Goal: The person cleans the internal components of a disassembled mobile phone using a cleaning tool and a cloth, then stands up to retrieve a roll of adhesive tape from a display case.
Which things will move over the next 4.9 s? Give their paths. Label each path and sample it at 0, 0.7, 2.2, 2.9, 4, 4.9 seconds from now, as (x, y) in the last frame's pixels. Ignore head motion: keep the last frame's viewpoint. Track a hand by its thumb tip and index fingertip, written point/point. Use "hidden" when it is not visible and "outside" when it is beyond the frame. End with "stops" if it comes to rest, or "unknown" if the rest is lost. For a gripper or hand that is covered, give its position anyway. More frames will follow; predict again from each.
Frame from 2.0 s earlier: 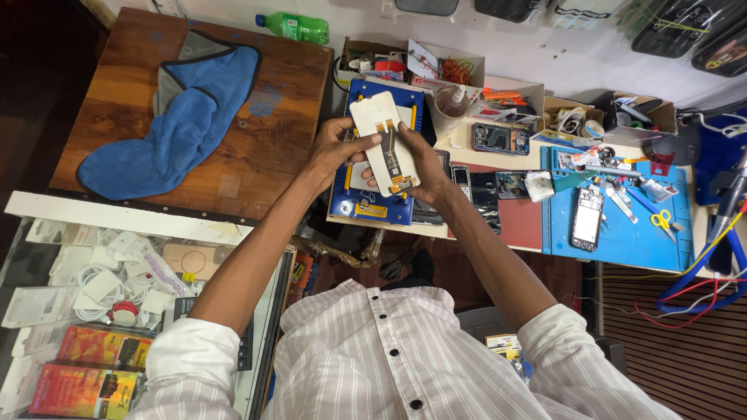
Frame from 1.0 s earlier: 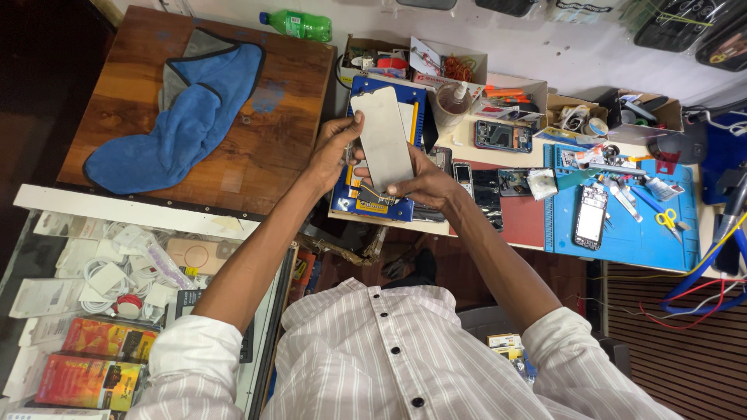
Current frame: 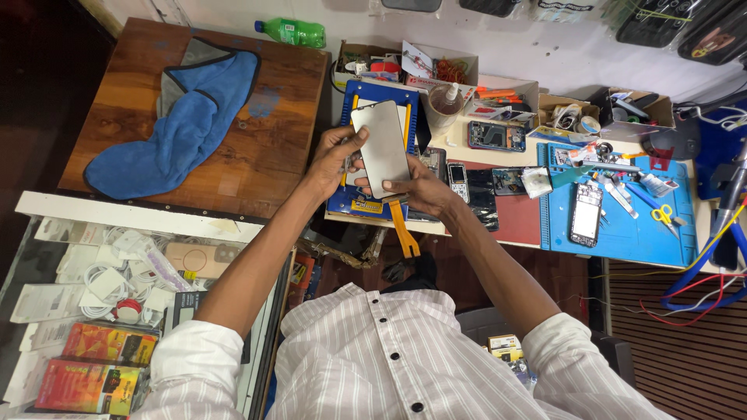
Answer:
phone display panel with flex cable: (382, 148) (386, 159) (414, 137) (387, 158) (426, 157) (483, 178)
left hand: (366, 131)/(368, 149) (374, 154)/(374, 153) (377, 171)/(375, 141) (368, 133)/(371, 131) (411, 156)/(396, 137) (448, 148)/(448, 128)
right hand: (383, 185)/(372, 155) (386, 186)/(375, 162) (406, 147)/(408, 144) (407, 156)/(402, 152) (444, 159)/(437, 154) (488, 180)/(489, 176)

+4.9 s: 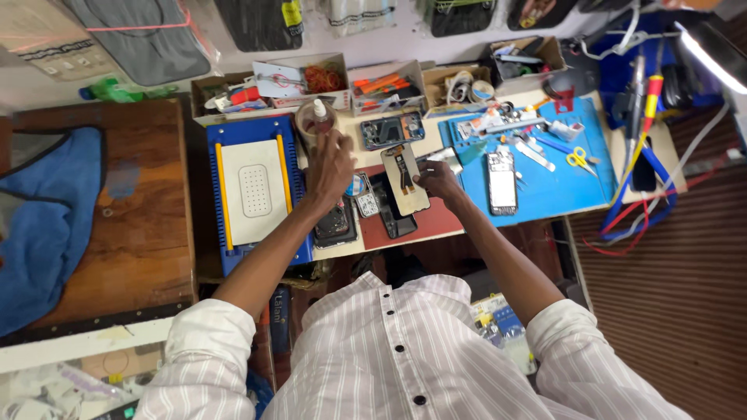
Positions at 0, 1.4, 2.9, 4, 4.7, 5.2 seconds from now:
clear packing tape roll: (315, 134) (353, 112) (400, 76) (377, 105) (379, 122) (372, 151)
brownish clear tape roll: (315, 119) (313, 102) (319, 91) (333, 109) (329, 125) (329, 125)
small bottle with white nozzle: (319, 113) (317, 109) (323, 95) (334, 102) (328, 110) (328, 110)
left hand: (357, 161)/(349, 142) (334, 117)/(324, 106) (340, 100)/(330, 86) (351, 137)/(321, 79) (367, 137)/(352, 121) (349, 158)/(348, 144)
right hand: (414, 178)/(415, 172) (353, 127)/(351, 110) (420, 103)/(413, 91) (393, 122)/(388, 122) (405, 132)/(393, 132) (402, 173)/(401, 148)

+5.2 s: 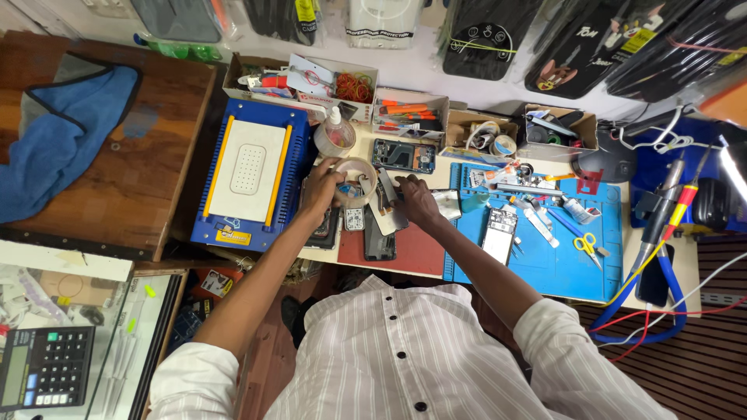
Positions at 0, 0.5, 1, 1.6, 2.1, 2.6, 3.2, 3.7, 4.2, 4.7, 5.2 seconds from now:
phone display panel with flex cable: (389, 203) (382, 198) (345, 186) outside outside outside outside outside outside outside outside
clear packing tape roll: (354, 182) (353, 189) (323, 251) outside outside outside stops
left hand: (339, 179)/(343, 164) (337, 180)/(345, 169) (310, 232)/(327, 219) outside outside outside outside outside outside outside outside
right hand: (393, 203)/(397, 179) (386, 197)/(390, 183) (358, 186)/(351, 178) (132, 418)/outside outside outside outside outside outside outside outside

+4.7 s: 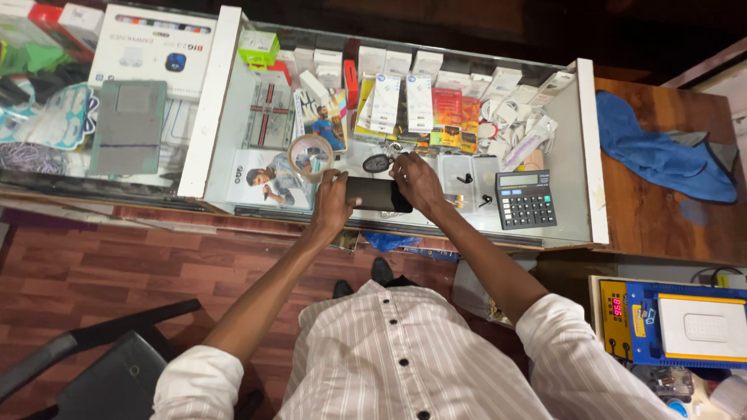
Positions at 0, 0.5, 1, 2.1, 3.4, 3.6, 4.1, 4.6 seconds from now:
phone display panel with flex cable: (378, 195) (374, 194) (393, 195) (353, 171) (373, 188) stops
clear packing tape roll: (310, 155) (310, 155) (310, 155) (310, 155) (361, 159) (360, 160) (355, 159) (351, 166)
left hand: (356, 200)/(346, 171) (362, 212)/(349, 179) (377, 217)/(356, 174) (342, 195)/(325, 158) (349, 151)/(348, 146) (350, 150)/(348, 146) (349, 148)/(342, 151) (352, 153)/(343, 155)
right hand: (393, 173)/(398, 170) (394, 199)/(401, 180) (411, 214)/(411, 182) (378, 194)/(384, 165) (365, 178)/(369, 151) (362, 176)/(366, 157) (360, 165)/(361, 156) (359, 171)/(360, 165)

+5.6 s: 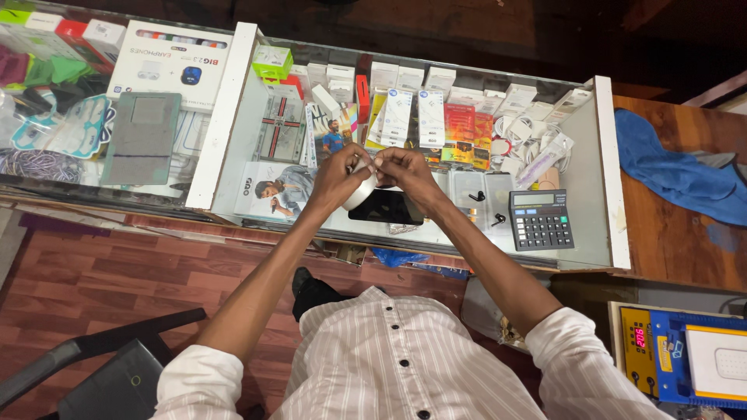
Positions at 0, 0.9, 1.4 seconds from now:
clear packing tape roll: (360, 187) (363, 177) (370, 172)
left hand: (371, 169)/(365, 164) (367, 168)/(368, 148) (357, 154)/(355, 142)
right hand: (379, 162)/(374, 164) (391, 156)/(389, 156) (381, 176)/(382, 140)

